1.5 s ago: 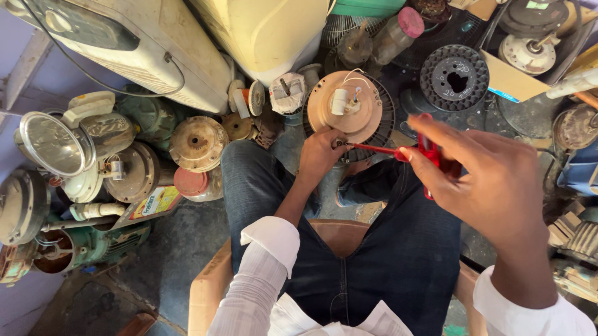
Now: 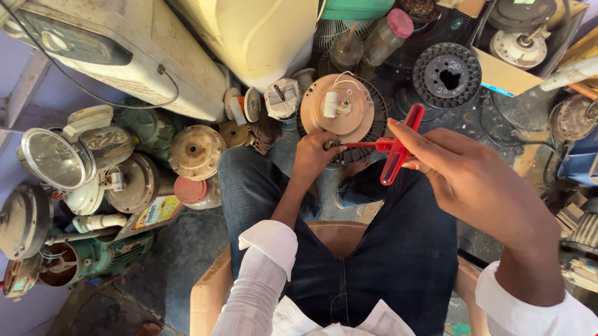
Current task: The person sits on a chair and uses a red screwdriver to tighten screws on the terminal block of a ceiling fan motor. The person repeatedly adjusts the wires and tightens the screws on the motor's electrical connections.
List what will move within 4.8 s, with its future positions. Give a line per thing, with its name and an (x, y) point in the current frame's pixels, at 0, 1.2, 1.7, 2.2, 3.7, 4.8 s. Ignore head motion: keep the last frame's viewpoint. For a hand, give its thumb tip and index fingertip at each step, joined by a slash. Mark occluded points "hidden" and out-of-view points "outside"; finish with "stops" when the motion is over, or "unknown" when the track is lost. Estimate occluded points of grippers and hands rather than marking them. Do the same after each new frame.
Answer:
red T-handle screwdriver: (378, 145) (371, 150) (386, 140) (380, 143) (379, 144) (392, 141)
right hand: (424, 169)/(390, 121) (402, 165)/(389, 124) (402, 143)/(406, 110) (401, 161)/(406, 130) (392, 154)/(408, 131) (405, 141)/(420, 105)

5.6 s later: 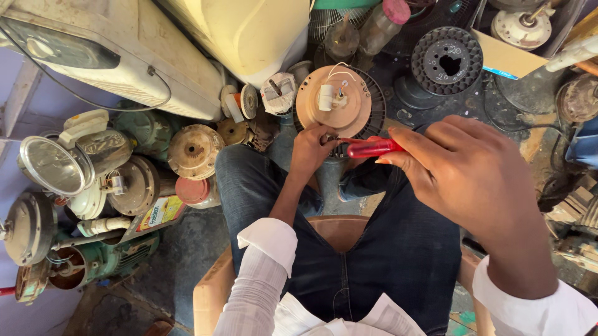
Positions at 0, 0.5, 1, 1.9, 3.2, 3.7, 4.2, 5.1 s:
red T-handle screwdriver: (367, 143) (376, 145) (369, 141) (370, 143) (368, 147) (366, 137) (372, 132) (365, 140)
left hand: (339, 144)/(334, 133) (339, 144)/(335, 133) (339, 143)/(335, 133) (338, 144)/(334, 133) (338, 144)/(333, 134) (336, 143)/(332, 134) (337, 143)/(331, 134) (303, 112)/(302, 115)
right hand: (399, 162)/(396, 128) (379, 159)/(374, 122) (402, 157)/(399, 123) (397, 162)/(384, 119) (399, 169)/(371, 122) (399, 139)/(393, 117) (391, 144)/(403, 107) (363, 163)/(391, 131)

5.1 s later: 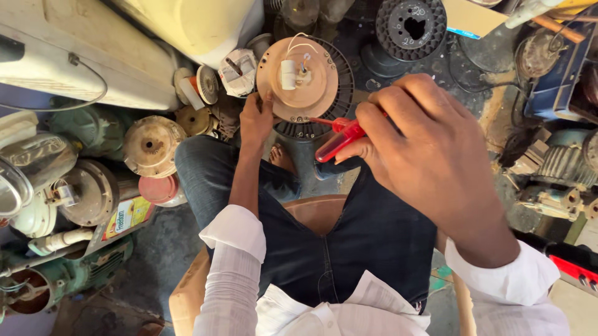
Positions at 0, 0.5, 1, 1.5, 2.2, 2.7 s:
red T-handle screwdriver: (337, 125) (342, 119) (342, 118) (346, 120) (355, 114) (354, 108)
copper-coloured ceiling fan motor: (297, 79) (294, 80) (290, 80) (289, 81) stops
right hand: (338, 150)/(365, 113) (364, 133)/(362, 112) (350, 133)/(324, 111) (347, 135)/(340, 112) (371, 120)/(353, 96) (357, 110)/(352, 98)

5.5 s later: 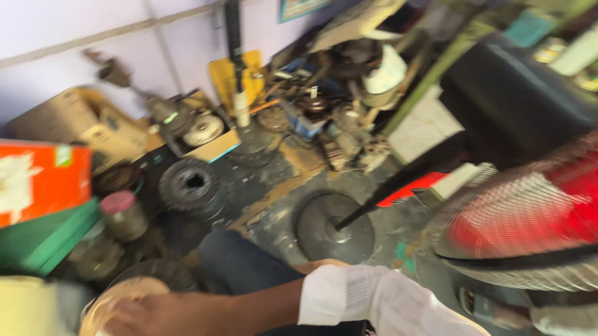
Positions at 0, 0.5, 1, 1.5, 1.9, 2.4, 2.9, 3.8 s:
red T-handle screwdriver: hidden outside (156, 322) (190, 281) (188, 294) (189, 296) (189, 283) (206, 164)
copper-coloured ceiling fan motor: (121, 301) (141, 322) (149, 320) (162, 297) (165, 289) (166, 288) (167, 283) (163, 288)
left hand: (129, 324)/(131, 320) outside outside (161, 334)/(168, 333) (165, 325)/(170, 325) (165, 323)/(171, 322) (166, 316)/(173, 317) (161, 322)/(140, 333)
right hand: outside (167, 328)/(146, 331) (181, 308)/(160, 299) (213, 265)/(195, 272) (213, 273)/(199, 285) (206, 275)/(196, 284) (210, 256)/(196, 271) (244, 139)/(244, 141)

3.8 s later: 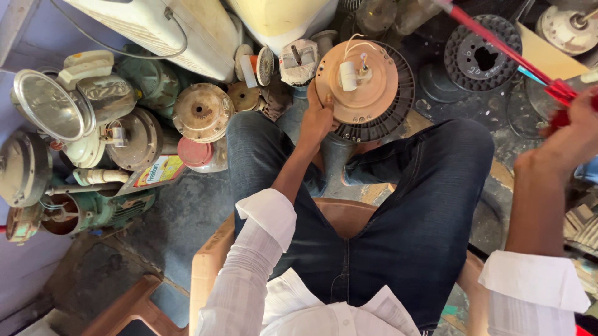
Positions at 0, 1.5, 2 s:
red T-handle screwdriver: (519, 59) (465, 73) (447, 69)
left hand: (329, 95)/(314, 80) (302, 87)/(303, 88) (311, 96)/(313, 101)
right hand: (587, 96)/(581, 96) (499, 87)/(497, 92) (494, 88)/(494, 87)

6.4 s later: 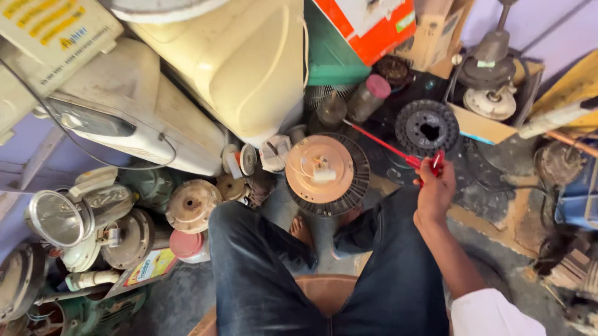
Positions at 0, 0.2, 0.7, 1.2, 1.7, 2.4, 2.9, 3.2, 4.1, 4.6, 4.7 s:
red T-handle screwdriver: (392, 149) (392, 154) (396, 150) (383, 150) (371, 153) (367, 162) stops
right hand: (426, 162)/(427, 161) (423, 163)/(424, 162) (431, 158)/(432, 160) (421, 153)/(421, 154) (403, 156)/(401, 162) (387, 163)/(390, 168) (388, 152)/(403, 155) (364, 169)/(370, 174) (341, 222)/(339, 210) stops

